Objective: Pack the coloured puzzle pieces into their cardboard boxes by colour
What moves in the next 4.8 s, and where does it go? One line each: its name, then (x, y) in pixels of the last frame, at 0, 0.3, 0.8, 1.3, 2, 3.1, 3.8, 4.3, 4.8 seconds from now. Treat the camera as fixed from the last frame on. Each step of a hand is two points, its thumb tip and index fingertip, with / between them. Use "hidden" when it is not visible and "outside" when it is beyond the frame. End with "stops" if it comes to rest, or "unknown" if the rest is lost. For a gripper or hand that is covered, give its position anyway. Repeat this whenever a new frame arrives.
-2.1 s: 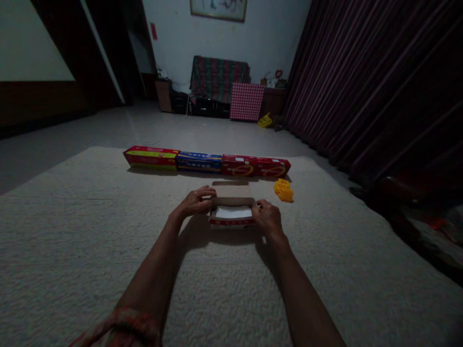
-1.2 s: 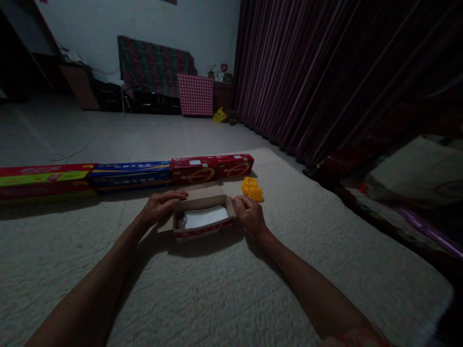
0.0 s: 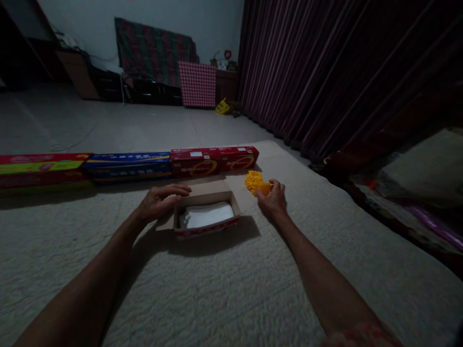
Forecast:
solid yellow square puzzle piece: (265, 190) (262, 192) (263, 189) (202, 206) (192, 218) stops
solid yellow square puzzle piece: hidden hidden hidden (255, 191) (255, 191) (255, 191) (259, 194) (261, 203) (228, 194)
right hand: (258, 190)/(268, 181) (256, 195)/(263, 186) (255, 193)/(259, 182) (197, 211)/(199, 200) (197, 206)/(202, 204) (264, 192)/(259, 181) (265, 190)/(262, 187) (263, 210)/(261, 203) (233, 203)/(227, 188)

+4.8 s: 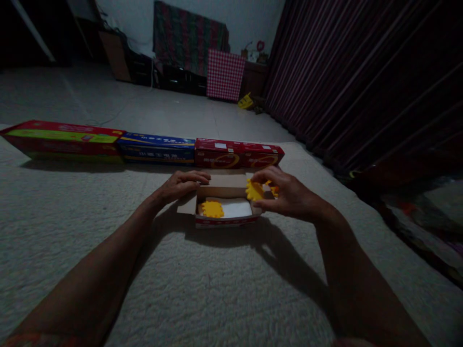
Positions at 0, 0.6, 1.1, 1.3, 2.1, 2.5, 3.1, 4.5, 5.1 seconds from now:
solid yellow square puzzle piece: (255, 191) (237, 209) stops
yellow open-frame puzzle piece: (277, 190) (277, 190) (277, 190) (277, 190) (278, 190) (279, 203) (280, 201) (212, 204) (210, 206)
right hand: (256, 201)/(252, 185) (246, 209)/(240, 198) (288, 182)/(285, 178) (279, 185)/(284, 179) (271, 190)/(286, 185) (271, 213)/(275, 197) (278, 202)/(280, 197) (216, 211)/(207, 202) (221, 208)/(216, 215)

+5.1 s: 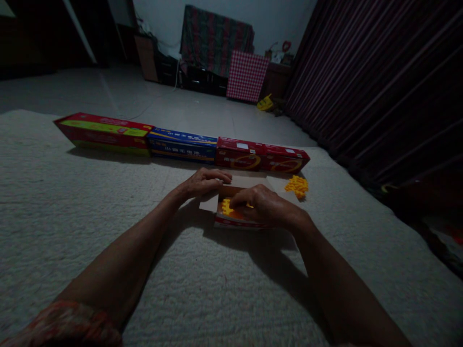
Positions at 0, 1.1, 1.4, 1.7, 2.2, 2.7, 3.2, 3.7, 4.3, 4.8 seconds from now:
yellow open-frame puzzle piece: hidden hidden (297, 186) (297, 186) (301, 184) (268, 202) (260, 211) stops
right hand: (242, 209)/(236, 216) (303, 166)/(290, 164) (307, 187)/(302, 177) (300, 188)/(295, 173) (302, 186)/(300, 173) (270, 213)/(261, 194) (269, 212)/(260, 200) (267, 211)/(256, 212) (271, 217)/(261, 219) (269, 217)/(261, 217)

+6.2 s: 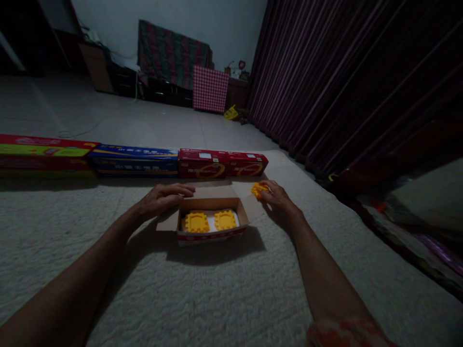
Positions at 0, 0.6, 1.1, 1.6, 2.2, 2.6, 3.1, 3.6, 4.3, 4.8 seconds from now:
yellow arch-opening puzzle piece: (260, 185) (261, 182) (263, 179) (229, 212) (226, 220) stops
yellow window-grid puzzle piece: hidden hidden (259, 191) (259, 191) (259, 191) (259, 191) hidden hidden (193, 214) (193, 221)

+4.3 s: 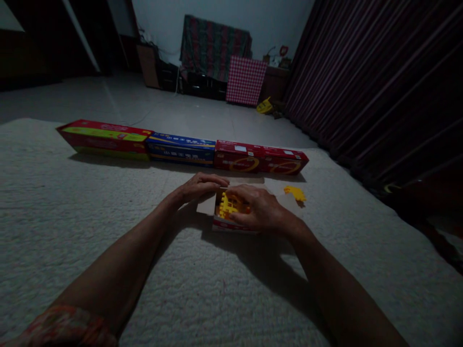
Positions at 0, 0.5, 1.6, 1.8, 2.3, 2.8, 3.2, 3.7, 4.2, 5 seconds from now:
solid yellow square puzzle piece: (294, 193) (294, 193) (294, 193) (294, 193) (294, 193) (294, 193) (294, 193) hidden hidden (265, 205)
right hand: (233, 212)/(221, 194) (237, 211)/(223, 201) (244, 202)/(240, 209) (238, 208)/(227, 211) (232, 216)/(222, 222) (244, 207)/(230, 211) (300, 198)/(294, 181) unknown

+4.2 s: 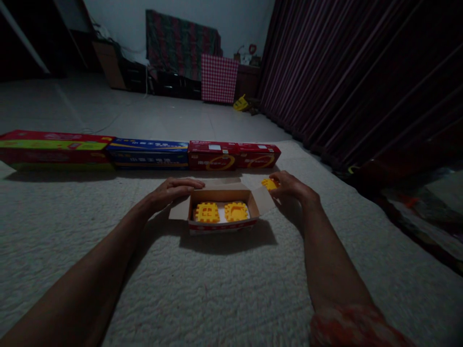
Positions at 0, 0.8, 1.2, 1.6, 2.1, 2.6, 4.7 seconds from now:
solid yellow square puzzle piece: hidden (239, 202) (237, 206) (233, 210) (231, 211) (233, 211) hidden

